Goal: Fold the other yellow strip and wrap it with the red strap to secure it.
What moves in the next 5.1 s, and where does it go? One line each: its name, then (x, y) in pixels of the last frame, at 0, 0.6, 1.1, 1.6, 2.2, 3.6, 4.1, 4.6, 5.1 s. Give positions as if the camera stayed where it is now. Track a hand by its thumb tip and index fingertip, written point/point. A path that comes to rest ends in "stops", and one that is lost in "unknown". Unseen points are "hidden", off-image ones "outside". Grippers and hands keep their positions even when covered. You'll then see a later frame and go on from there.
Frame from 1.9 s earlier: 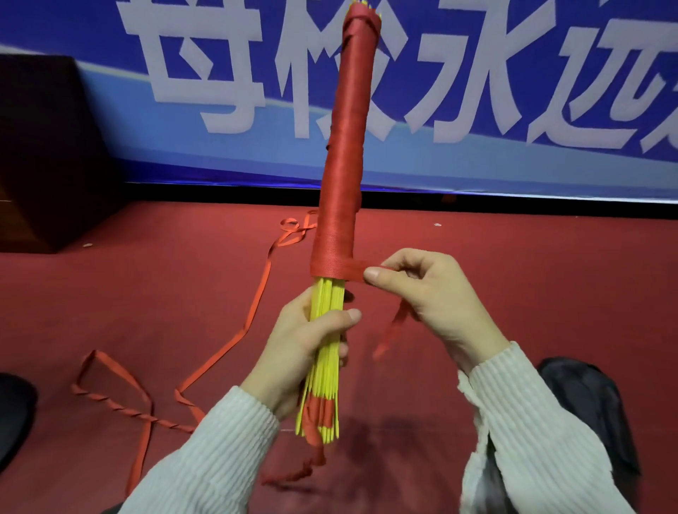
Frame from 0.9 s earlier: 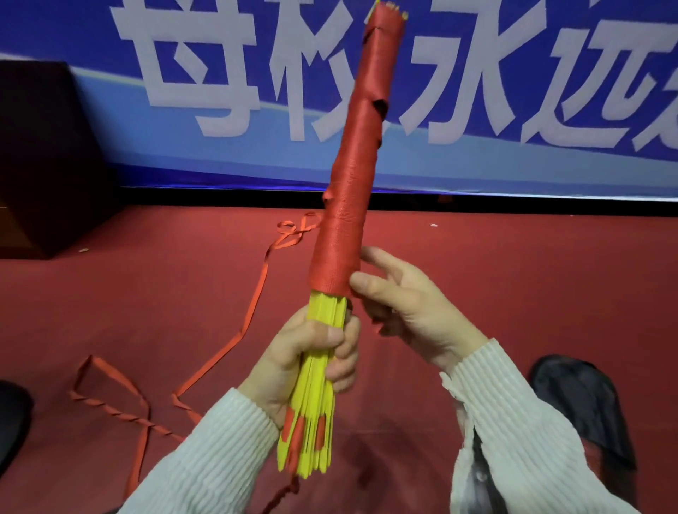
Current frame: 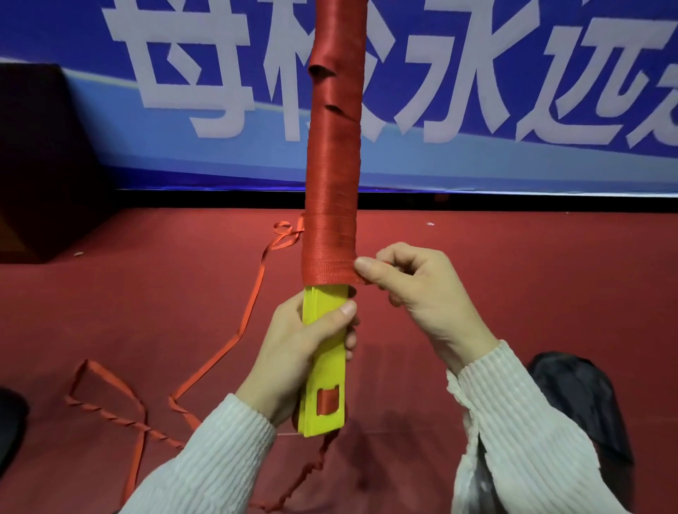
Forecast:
bundle of yellow strips wrapped in red: (331, 223) (335, 250) (306, 222) (331, 232) (318, 237) (318, 263) (321, 267) (317, 264) (319, 256)
left hand: (361, 309)/(356, 305) (334, 275)/(362, 331) (329, 276)/(313, 276) (318, 267)/(366, 300) (345, 299)/(335, 265) (331, 316)/(308, 271) (335, 321)/(312, 262) (336, 314)/(295, 259) (333, 307)/(300, 251)
right hand: (354, 265)/(372, 284) (338, 274)/(371, 290) (347, 259)/(372, 275) (330, 270)/(366, 287) (329, 259)/(358, 281) (344, 303)/(339, 298) (340, 282)/(348, 271) (320, 308)/(328, 283) (331, 289)/(327, 283)

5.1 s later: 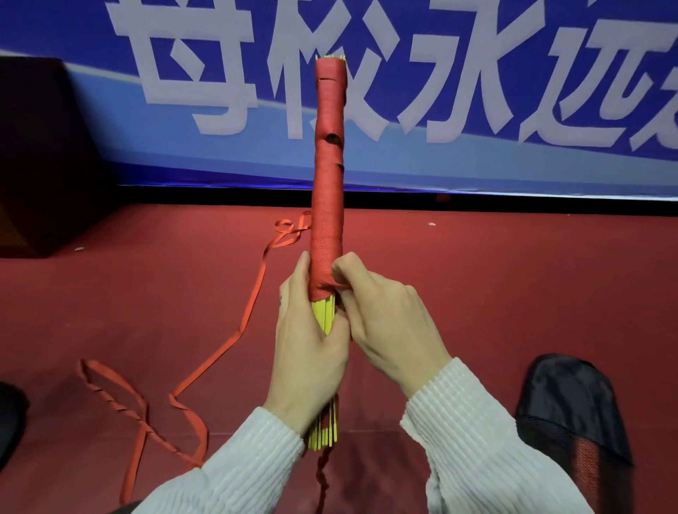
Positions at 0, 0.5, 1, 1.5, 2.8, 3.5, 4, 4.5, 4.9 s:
bundle of yellow strips wrapped in red: (326, 254) (317, 269) (353, 269) (358, 277) (323, 281) (302, 308) (340, 359) (338, 362) (283, 310)
long red strap: (173, 397) (173, 397) (173, 397) (173, 397) (173, 397) (173, 397) (377, 369) (389, 376) (419, 326)
left hand: (339, 306)/(306, 249) (327, 318)/(296, 259) (346, 331)/(314, 263) (352, 337)/(334, 313) (357, 310)/(359, 311) (320, 293)/(333, 326) (348, 311)/(329, 285) (341, 295)/(336, 281) (284, 267)/(270, 240)
right hand: (338, 288)/(334, 282) (343, 290)/(323, 302) (369, 283)/(382, 271) (388, 275)/(384, 303) (342, 282)/(352, 272) (365, 265)/(352, 300) (368, 281)/(360, 308) (375, 291)/(383, 274) (459, 245)/(442, 243)

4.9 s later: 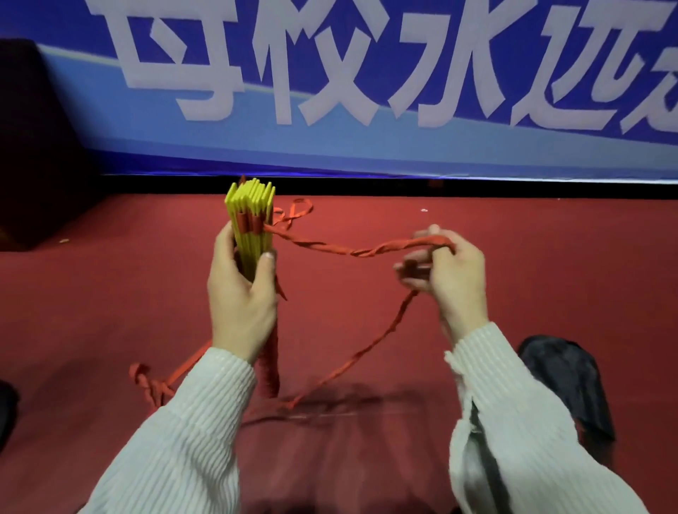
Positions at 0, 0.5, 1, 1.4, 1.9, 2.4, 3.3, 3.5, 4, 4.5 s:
bundle of yellow strips wrapped in red: (265, 297) (287, 327) (294, 311) (301, 348) (325, 358) (324, 343) (317, 336) (320, 340) (345, 374) (330, 351)
long red strap: (403, 309) (340, 342) (339, 326) (375, 353) (372, 347) (385, 344) (393, 340) (395, 342) (402, 352) (380, 332)
left hand: (264, 253)/(250, 226) (286, 263)/(270, 236) (308, 269)/(298, 240) (328, 273)/(311, 240) (359, 303)/(328, 257) (347, 294)/(315, 257) (344, 285)/(317, 251) (333, 273)/(339, 255) (387, 311)/(355, 267) (346, 287)/(335, 258)
right hand: (442, 228)/(425, 226) (356, 280)/(344, 258) (333, 249)/(331, 257) (332, 250)/(356, 250) (318, 268)/(337, 237) (346, 251)/(354, 254) (370, 242)/(373, 259) (365, 246)/(359, 219) (336, 255)/(368, 263) (353, 237)/(365, 224)

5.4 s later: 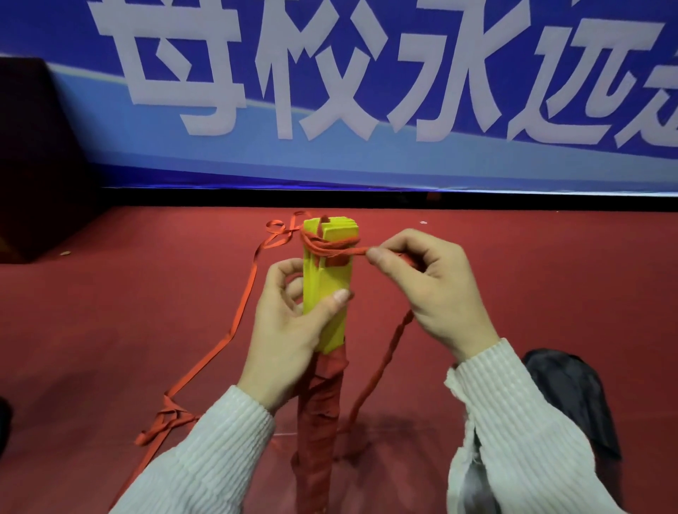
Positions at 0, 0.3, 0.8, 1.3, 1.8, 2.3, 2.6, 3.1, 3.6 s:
bundle of yellow strips wrapped in red: (324, 355) (339, 364) (344, 372) (333, 357) (346, 376) (348, 365) (378, 347) (362, 306) (380, 330)
long red strap: (389, 355) (392, 354) (389, 363) (386, 342) (387, 355) (392, 344) (332, 414) (243, 419) (172, 402)
left hand: (347, 293)/(314, 269) (363, 304)/(359, 275) (376, 316)/(343, 283) (357, 301)/(345, 280) (376, 319)/(351, 292) (360, 306)/(370, 292) (280, 284)/(315, 289) (371, 359)/(361, 325) (365, 404)/(386, 384)
right hand: (369, 255)/(375, 269) (367, 257)/(381, 257) (343, 269)/(376, 286) (381, 240)/(385, 256) (345, 264)/(388, 294) (370, 259)/(351, 238) (374, 241)/(384, 221) (364, 211)/(397, 195) (430, 193)/(434, 191)

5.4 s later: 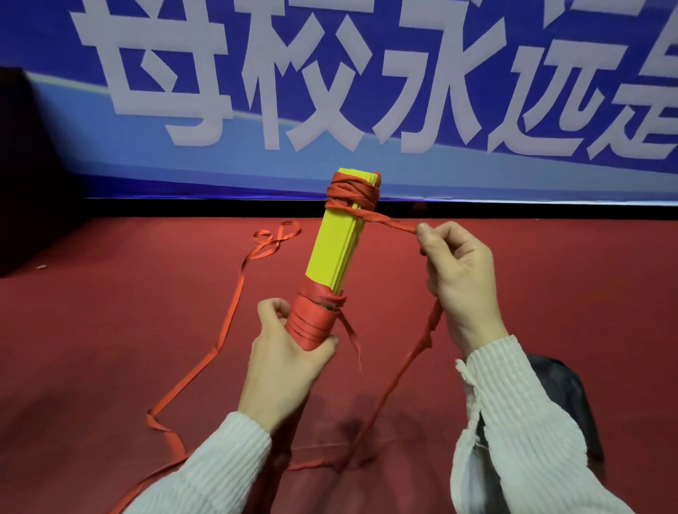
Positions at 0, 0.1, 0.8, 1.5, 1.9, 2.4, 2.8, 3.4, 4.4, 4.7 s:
bundle of yellow strips wrapped in red: (312, 318) (323, 317) (380, 343) (380, 346) (378, 349) (382, 362) (374, 365) (342, 340) (378, 354) (377, 358)
long red strap: (424, 339) (432, 335) (417, 319) (423, 368) (467, 220) (442, 259) (440, 264) (422, 338) (428, 261) (436, 248)
left hand: (334, 335)/(292, 310) (349, 342)/(303, 316) (370, 374)/(388, 356) (386, 402)/(362, 390) (366, 418)/(384, 406) (394, 424)/(378, 389) (376, 407)/(370, 391) (356, 360)/(333, 330) (397, 399)/(379, 384) (396, 409)/(373, 394)
right hand: (422, 226)/(430, 256) (433, 222)/(438, 253) (442, 219)/(408, 220) (442, 213)/(439, 227) (453, 214)/(449, 214) (447, 218)/(445, 221) (454, 212)/(448, 231) (415, 236)/(416, 263) (424, 217)/(427, 228) (447, 207)/(430, 218)

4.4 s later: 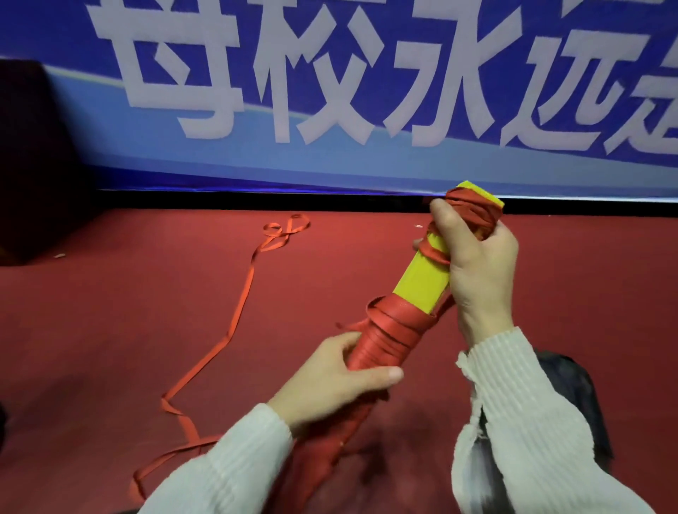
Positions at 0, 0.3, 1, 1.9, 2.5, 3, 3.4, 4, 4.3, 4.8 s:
long red strap: (436, 249) (446, 236) (432, 309) (433, 255) (428, 258) (425, 260) (422, 250) (421, 258) (413, 261) (421, 229)
left hand: (405, 383)/(387, 369) (404, 391)/(382, 378) (395, 369)/(380, 358) (420, 400)/(392, 369) (419, 394)/(391, 363) (407, 402)/(411, 392) (408, 406)/(395, 376) (418, 415)/(405, 382) (416, 415)/(396, 390) (410, 401)/(406, 382)
right hand: (434, 205)/(436, 217) (457, 195)/(440, 207) (436, 208)/(413, 215) (428, 210)/(428, 216) (423, 218)/(416, 234) (416, 220)/(408, 231) (415, 214)/(402, 226) (413, 226)/(400, 234) (408, 224)/(399, 232) (396, 216)/(392, 237)

